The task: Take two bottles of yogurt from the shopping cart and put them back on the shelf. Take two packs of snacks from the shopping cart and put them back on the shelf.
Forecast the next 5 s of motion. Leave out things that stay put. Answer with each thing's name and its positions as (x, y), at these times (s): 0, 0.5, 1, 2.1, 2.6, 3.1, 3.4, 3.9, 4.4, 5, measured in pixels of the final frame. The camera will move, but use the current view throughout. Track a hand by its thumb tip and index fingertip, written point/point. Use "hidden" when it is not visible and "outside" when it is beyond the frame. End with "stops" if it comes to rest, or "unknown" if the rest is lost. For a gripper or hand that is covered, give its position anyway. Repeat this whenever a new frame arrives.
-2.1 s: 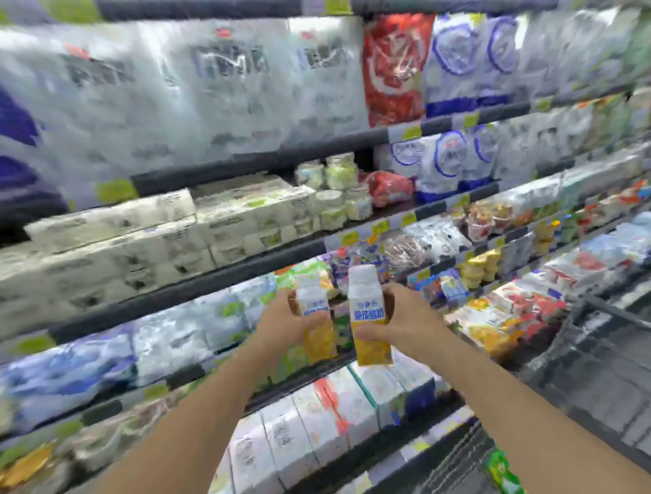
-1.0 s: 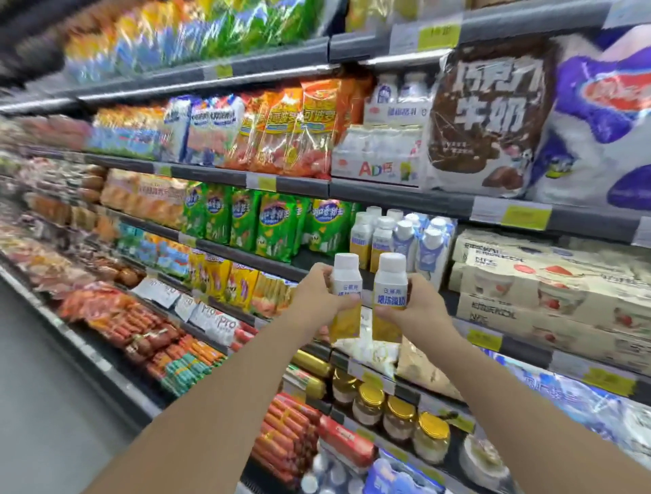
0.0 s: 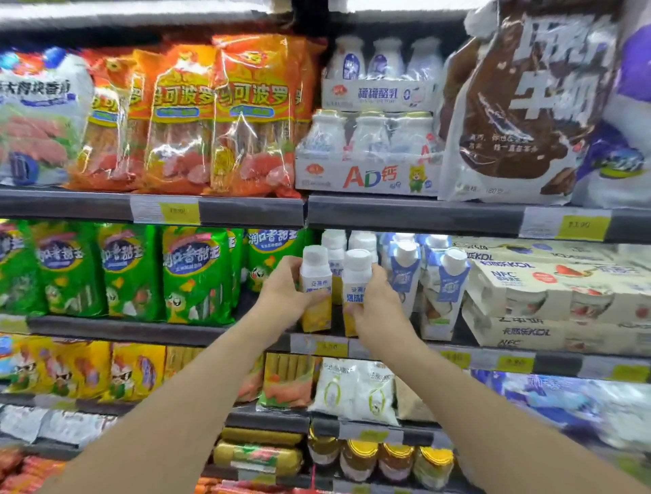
white and yellow yogurt bottle: (316, 289) (317, 288) (325, 286) (327, 276) stops
white and yellow yogurt bottle: (356, 292) (359, 292) (361, 291) (365, 276) stops
left hand: (328, 293)/(308, 265) (330, 295)/(311, 265) (335, 297)/(317, 261) (394, 330)/(375, 327) outside unknown
right hand: (349, 304)/(362, 275) (342, 286)/(375, 277) (348, 290)/(382, 268) (446, 322)/(468, 301) outside unknown

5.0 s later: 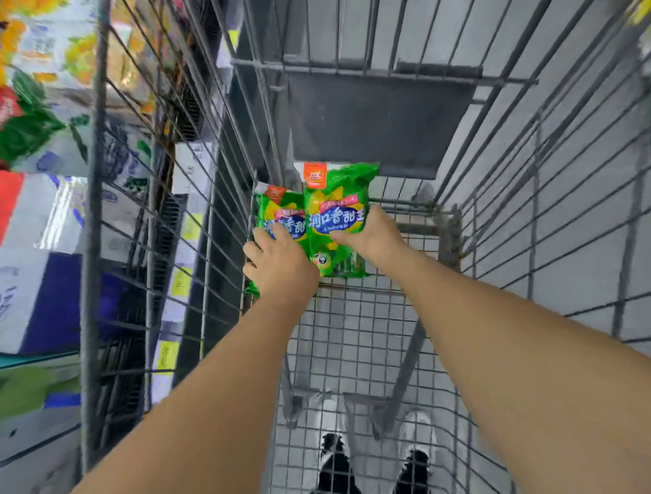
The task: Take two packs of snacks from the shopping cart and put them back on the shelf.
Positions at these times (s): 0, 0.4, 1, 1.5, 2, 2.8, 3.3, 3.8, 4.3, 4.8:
green corn sausage snack pack: (280, 226) (300, 243) (318, 250) (316, 240) hidden hidden hidden hidden hidden hidden
green corn sausage snack pack: (337, 219) (355, 225) (395, 249) (416, 231) hidden hidden hidden hidden hidden hidden
left hand: (305, 266)/(274, 229) (306, 269)/(278, 242) (337, 253)/(315, 253) (338, 250)/(312, 240) unknown
right hand: (330, 237)/(358, 220) (343, 238)/(367, 225) (374, 256)/(403, 247) (394, 246)/(438, 222) unknown

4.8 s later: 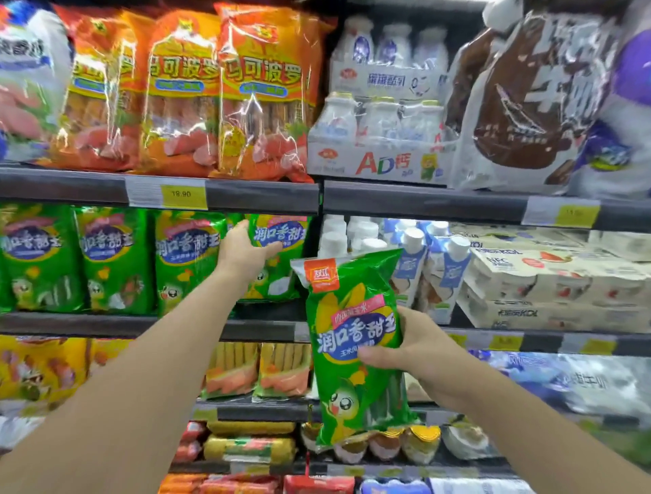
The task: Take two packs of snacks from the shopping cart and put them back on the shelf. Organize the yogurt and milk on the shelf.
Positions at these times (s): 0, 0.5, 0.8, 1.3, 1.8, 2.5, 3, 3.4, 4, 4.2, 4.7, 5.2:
white and yellow yogurt bottle: (332, 247) (332, 247) (332, 247) (332, 247) (332, 247) (332, 247) (332, 273) (332, 271) (332, 273) stops
white and yellow yogurt bottle: (373, 247) (373, 247) (373, 247) (373, 247) (373, 247) (373, 247) (369, 280) (369, 280) (368, 278) (368, 277) (373, 271) (373, 271)
green corn sausage snack pack: (276, 255) (276, 240) (267, 232) hidden hidden hidden hidden hidden hidden hidden hidden hidden
green corn sausage snack pack: (356, 344) (324, 331) (302, 319) (257, 266) (260, 263) (253, 266) stops
left hand: (292, 236)/(248, 219) (246, 253)/(249, 226) (240, 261)/(239, 268) (244, 297)/(214, 294) (245, 293)/(211, 297) (326, 315)/(309, 288) (347, 307)/(315, 275) (347, 302)/(324, 282) (347, 305)/(324, 282) (347, 306)/(324, 282) (344, 315)/(315, 278) (426, 275)/(401, 230)
right hand: (358, 354)/(355, 324) (321, 345)/(325, 318) (297, 330)/(306, 306) (238, 257)/(274, 239) (267, 280)/(283, 279) (371, 315)/(385, 322) (363, 312)/(385, 334) (359, 311)/(381, 330) (362, 309)/(378, 328) (361, 308)/(375, 324) (416, 318)/(431, 326) (429, 312)/(446, 319)

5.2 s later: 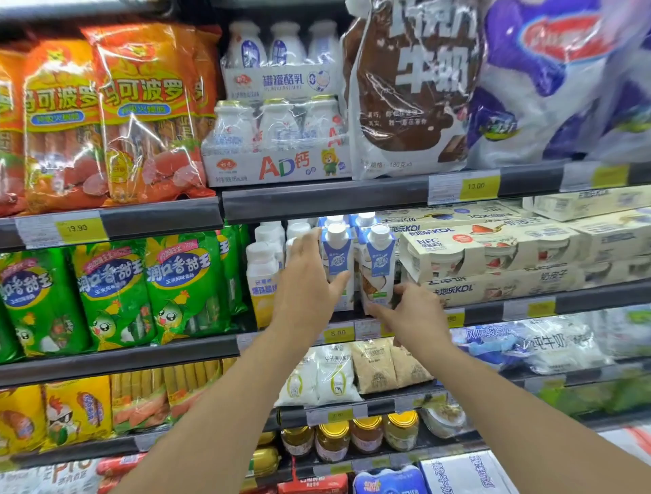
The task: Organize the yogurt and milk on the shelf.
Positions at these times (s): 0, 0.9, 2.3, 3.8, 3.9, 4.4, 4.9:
left hand: (350, 268)/(320, 227) (345, 268)/(321, 222) (358, 281)/(318, 252) (276, 315)/(250, 287) stops
right hand: (367, 303)/(384, 307) (369, 303)/(382, 306) (368, 301)/(386, 305) (342, 307)/(371, 334) (340, 306)/(369, 332) (342, 304)/(372, 326) (378, 301)/(395, 333)

